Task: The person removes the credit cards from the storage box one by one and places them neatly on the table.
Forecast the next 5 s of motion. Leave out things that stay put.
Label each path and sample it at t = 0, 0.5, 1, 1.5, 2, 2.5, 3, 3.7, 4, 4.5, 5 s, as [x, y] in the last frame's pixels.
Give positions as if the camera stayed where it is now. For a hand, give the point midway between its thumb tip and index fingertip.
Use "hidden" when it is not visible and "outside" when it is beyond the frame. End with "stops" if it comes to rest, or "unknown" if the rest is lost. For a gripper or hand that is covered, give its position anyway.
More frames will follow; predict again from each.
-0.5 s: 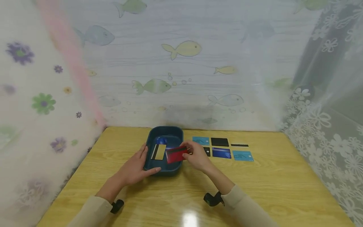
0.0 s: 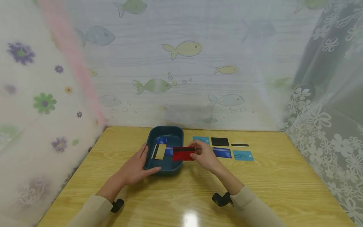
red card with black stripe: [184, 154] [194, 155] [201, 158] [203, 164] stops
right hand: [188, 150] [198, 152] [204, 155] [206, 161] stops

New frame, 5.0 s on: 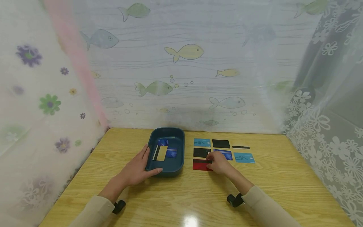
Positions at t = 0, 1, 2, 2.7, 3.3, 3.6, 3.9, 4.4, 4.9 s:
right hand: [205, 163] [205, 163] [174, 158] [159, 153] [156, 150] [157, 150] [157, 152] [159, 154] [159, 155]

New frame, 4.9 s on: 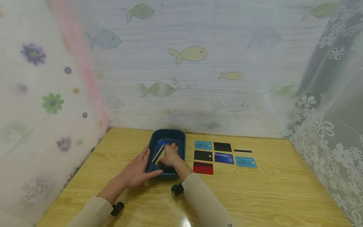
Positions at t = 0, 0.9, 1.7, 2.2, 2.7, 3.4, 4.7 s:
gold card with black stripe: [160, 155] [160, 152] [166, 157] [169, 161] [175, 161] [179, 162] [211, 164]
right hand: [160, 156] [163, 144] [167, 148] [171, 152] [177, 153] [183, 157] [215, 160]

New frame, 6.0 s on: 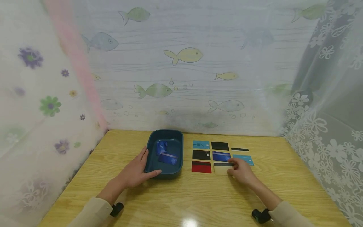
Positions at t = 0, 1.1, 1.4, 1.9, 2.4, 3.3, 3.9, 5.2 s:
right hand: [225, 166] [224, 169] [224, 168] [224, 167] [223, 161] [196, 154] [179, 154] [164, 155]

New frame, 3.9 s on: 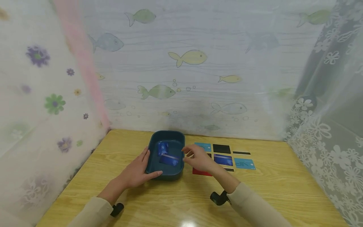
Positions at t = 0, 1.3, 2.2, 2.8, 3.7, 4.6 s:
blue card with silver stripe: [168, 160] [163, 160] [159, 161] [160, 157] [160, 152] [171, 155]
right hand: [181, 155] [165, 156] [164, 158] [163, 153] [162, 148] [174, 149]

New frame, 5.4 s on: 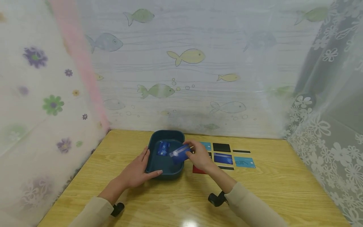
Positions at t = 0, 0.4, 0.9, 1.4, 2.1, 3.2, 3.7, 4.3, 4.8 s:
blue card with silver stripe: [180, 154] [189, 155] [204, 157] [228, 163] [246, 170] [247, 175] stops
right hand: [183, 148] [191, 150] [207, 153] [230, 158] [248, 165] [249, 171] [249, 171] [245, 164] [221, 158]

